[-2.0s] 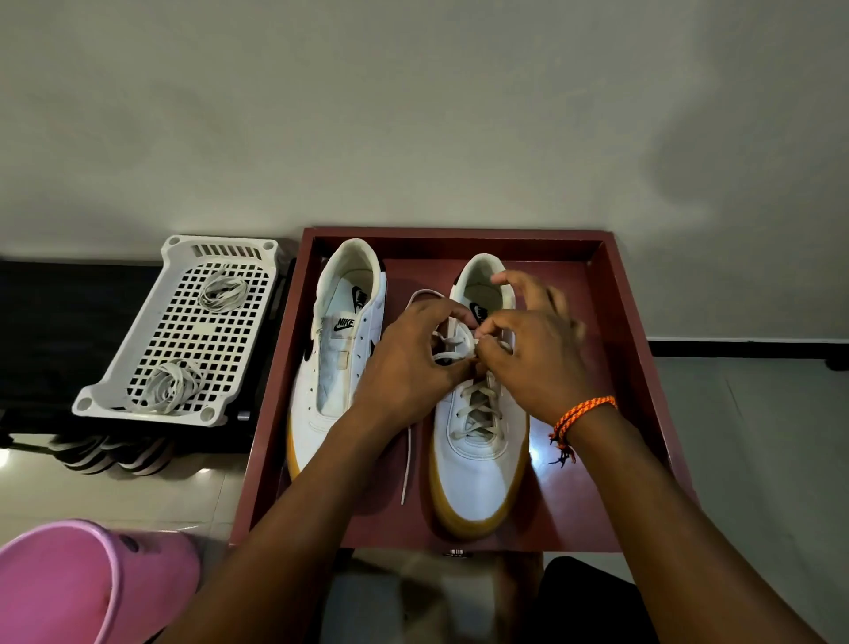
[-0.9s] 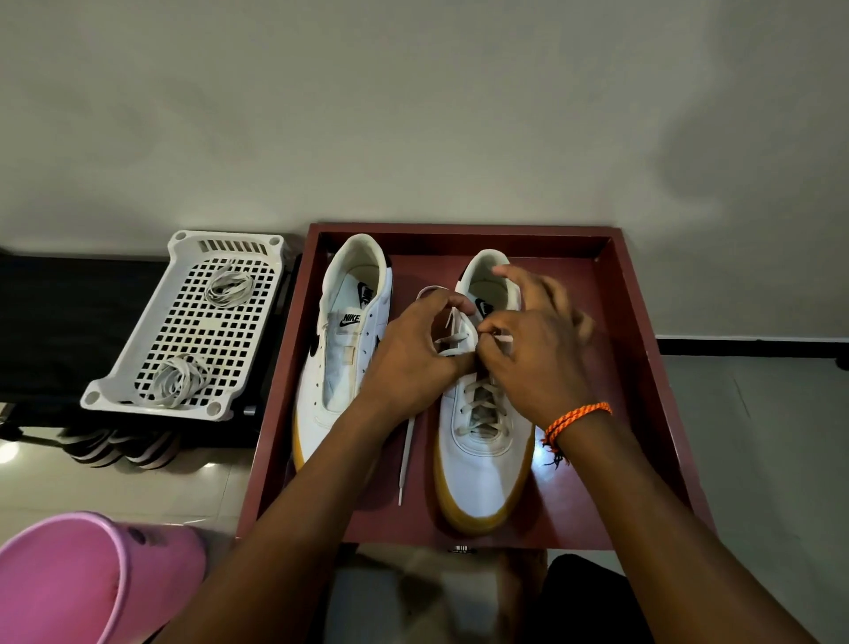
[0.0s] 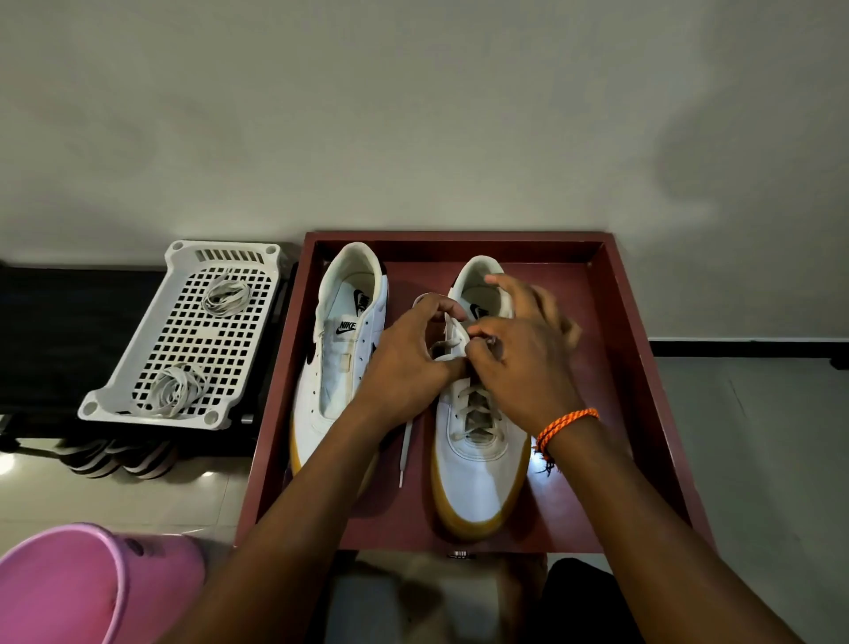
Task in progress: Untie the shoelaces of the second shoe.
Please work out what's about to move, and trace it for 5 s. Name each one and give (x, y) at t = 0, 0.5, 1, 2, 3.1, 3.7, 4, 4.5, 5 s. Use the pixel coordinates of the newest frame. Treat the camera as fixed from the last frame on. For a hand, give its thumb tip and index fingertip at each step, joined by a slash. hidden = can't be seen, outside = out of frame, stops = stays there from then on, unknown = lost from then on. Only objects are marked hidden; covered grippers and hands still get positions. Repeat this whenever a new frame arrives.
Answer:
white shoelace: (472, 393) (479, 378) (480, 378) (479, 378) (480, 377) (473, 374) (473, 384) (480, 380) (489, 384)
left hand: (477, 356)/(465, 315) (479, 360)/(465, 315) (484, 359)/(466, 315) (483, 357)/(468, 317) (477, 360)/(464, 317) (469, 358)/(455, 317) (473, 349)/(460, 316) (484, 353)/(467, 316) (481, 355)/(490, 335)
right hand: (473, 341)/(462, 343) (493, 325)/(477, 325) (498, 324)/(499, 336) (489, 334)/(488, 341) (501, 322)/(496, 326) (492, 328)/(485, 330) (474, 339)/(464, 333) (505, 321)/(505, 329) (569, 330)/(563, 328)

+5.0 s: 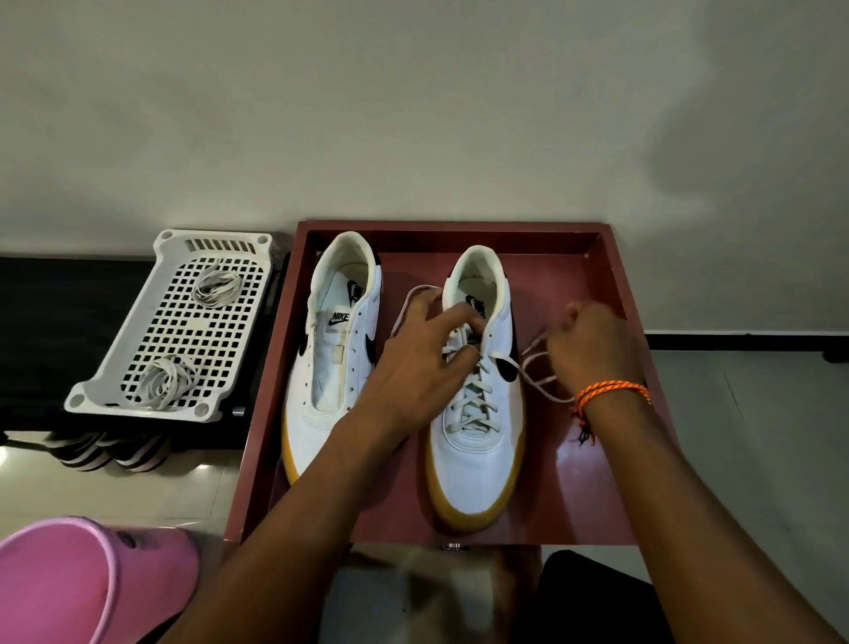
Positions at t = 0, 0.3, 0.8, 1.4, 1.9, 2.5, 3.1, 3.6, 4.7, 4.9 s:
white shoelace: (483, 376) (478, 388) (477, 372) (474, 387) (474, 373) (473, 375) (473, 376) (465, 366) (467, 373) (467, 372)
left hand: (475, 346)/(484, 326) (466, 344)/(483, 341) (443, 345)/(464, 351) (475, 340)/(479, 327) (468, 321)/(471, 333) (472, 322)/(473, 330) (467, 319)/(469, 329) (444, 299)/(460, 307) (461, 317)/(466, 332) (461, 309)/(470, 311)
right hand: (564, 322)/(558, 319) (490, 351)/(476, 294) (479, 375)/(486, 310) (473, 353)/(479, 302) (481, 353)/(490, 333) (470, 364)/(488, 328) stops

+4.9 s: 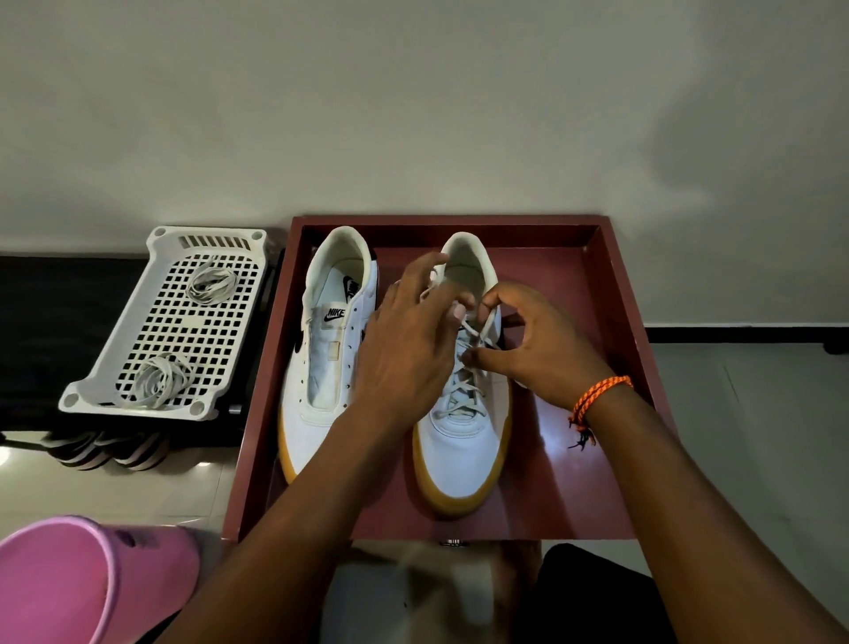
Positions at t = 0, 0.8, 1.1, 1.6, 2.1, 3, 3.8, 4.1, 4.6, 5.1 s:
left hand: (458, 304)/(467, 306) (466, 300)/(468, 319) (476, 325)/(476, 329) (472, 327)/(476, 330) (472, 320)/(472, 321) (435, 325)/(460, 299) (463, 350)/(455, 305) stops
right hand: (469, 356)/(484, 321) (468, 355)/(484, 322) (470, 353)/(486, 323) (470, 352)/(485, 323) (471, 354)/(486, 324) (462, 343)/(449, 323) (487, 320)/(482, 349) (466, 333)/(456, 314) (474, 318)/(468, 318) (465, 325)/(458, 325)

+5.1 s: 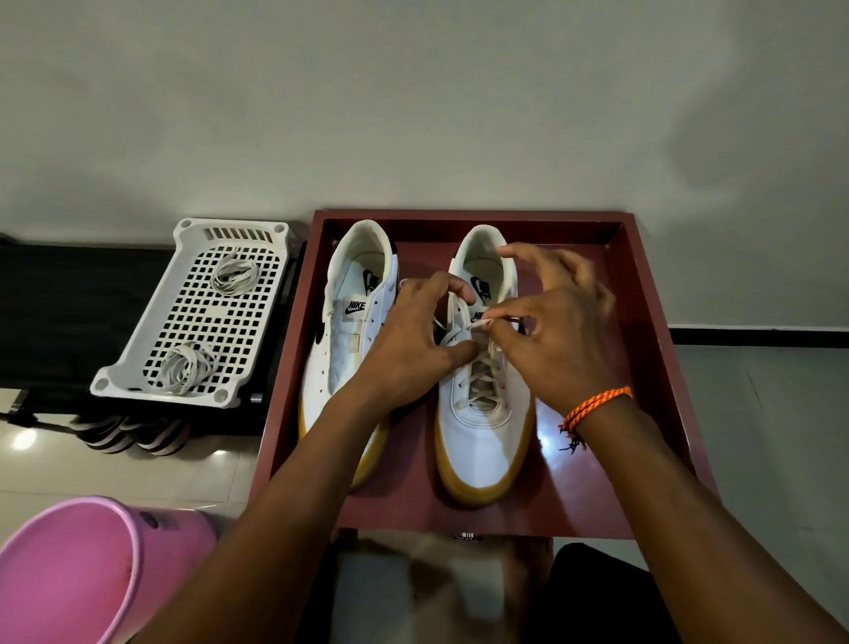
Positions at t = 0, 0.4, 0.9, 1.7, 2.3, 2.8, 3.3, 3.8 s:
right hand: (487, 320)/(480, 319) (482, 326)/(472, 327) (495, 320)/(481, 316) (504, 312)/(502, 323) (522, 299)/(525, 311) (518, 303)/(520, 308) (506, 312)/(506, 320) (503, 315)/(505, 324)

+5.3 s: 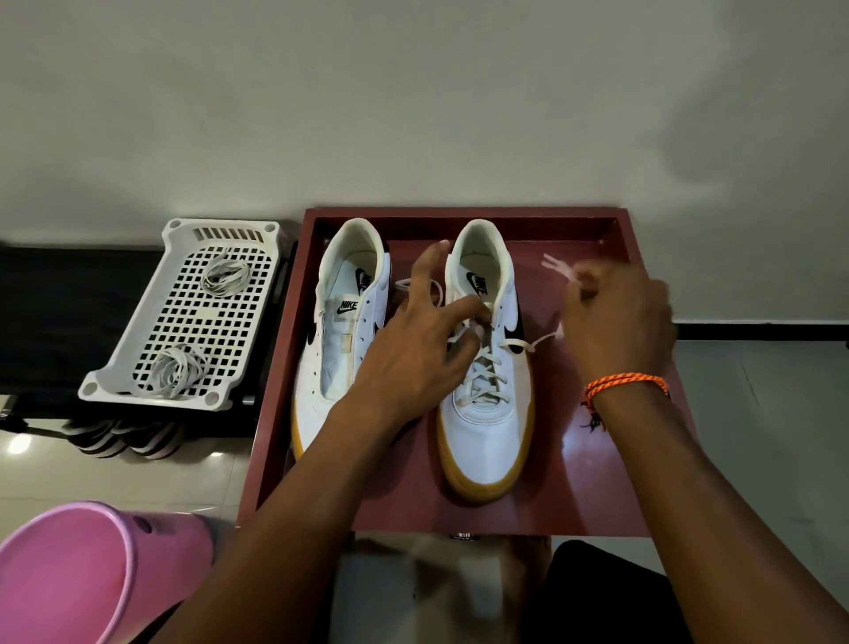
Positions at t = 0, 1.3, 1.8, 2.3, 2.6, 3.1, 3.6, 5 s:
left hand: (478, 326)/(488, 317) (455, 309)/(475, 322) (481, 309)/(486, 322) (481, 312)/(483, 319) (480, 322)/(490, 316) (478, 317)/(487, 315) (481, 318)/(490, 313) (471, 299)/(481, 297)
right hand: (580, 279)/(578, 267) (479, 364)/(487, 300) (484, 358)/(490, 299) stops

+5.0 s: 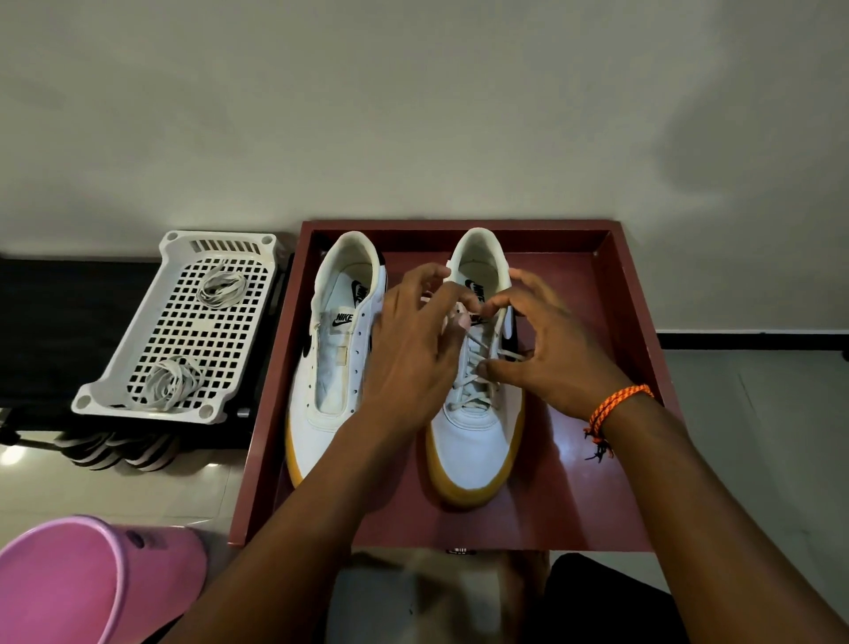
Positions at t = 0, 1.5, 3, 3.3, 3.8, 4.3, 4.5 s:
white shoelace: (475, 364) (478, 372) (468, 377) (477, 369) (476, 371) (467, 386) (473, 384)
left hand: (465, 313)/(475, 311) (477, 325)/(474, 340) (476, 369)/(478, 310) (481, 367)/(480, 315) (481, 364)/(479, 311) (476, 363)/(477, 301) (478, 364)/(478, 301)
right hand: (480, 370)/(484, 312) (480, 370)/(483, 312) (467, 356)/(462, 352) (483, 346)/(495, 349) (483, 341)/(482, 349) (469, 350)/(467, 359) (476, 348)/(480, 359)

